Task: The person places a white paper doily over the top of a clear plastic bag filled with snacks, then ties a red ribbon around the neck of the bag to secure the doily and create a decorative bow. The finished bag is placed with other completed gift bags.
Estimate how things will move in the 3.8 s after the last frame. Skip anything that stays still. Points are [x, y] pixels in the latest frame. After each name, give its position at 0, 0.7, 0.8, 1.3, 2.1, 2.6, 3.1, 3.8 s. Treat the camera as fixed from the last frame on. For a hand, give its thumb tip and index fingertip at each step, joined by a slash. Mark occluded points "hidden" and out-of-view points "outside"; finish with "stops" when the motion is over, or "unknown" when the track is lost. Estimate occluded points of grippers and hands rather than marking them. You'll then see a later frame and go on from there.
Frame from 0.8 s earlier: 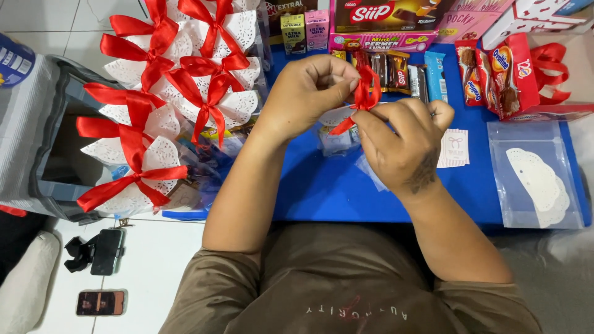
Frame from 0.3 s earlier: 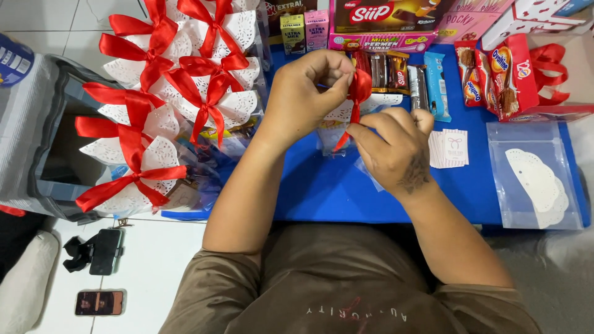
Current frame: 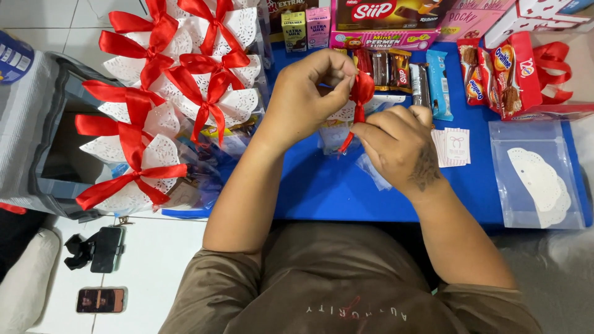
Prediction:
clear snack bag with white doily and red bow: [347, 119] [353, 123] [353, 123] [351, 124] [353, 129] [323, 58] [294, 56] [294, 55]
left hand: [348, 81]/[352, 83] [350, 95]/[350, 94] [344, 89]/[347, 94] [323, 105]/[329, 108] [326, 138]/[319, 113] [315, 166]/[318, 161] [323, 169]/[324, 164] [344, 109]/[339, 111]
right hand: [358, 121]/[350, 130] [378, 95]/[381, 95] [385, 93]/[384, 90] [382, 110]/[376, 103] [351, 145]/[364, 123] [322, 82]/[334, 72] [308, 74]/[319, 49] [365, 110]/[364, 100]

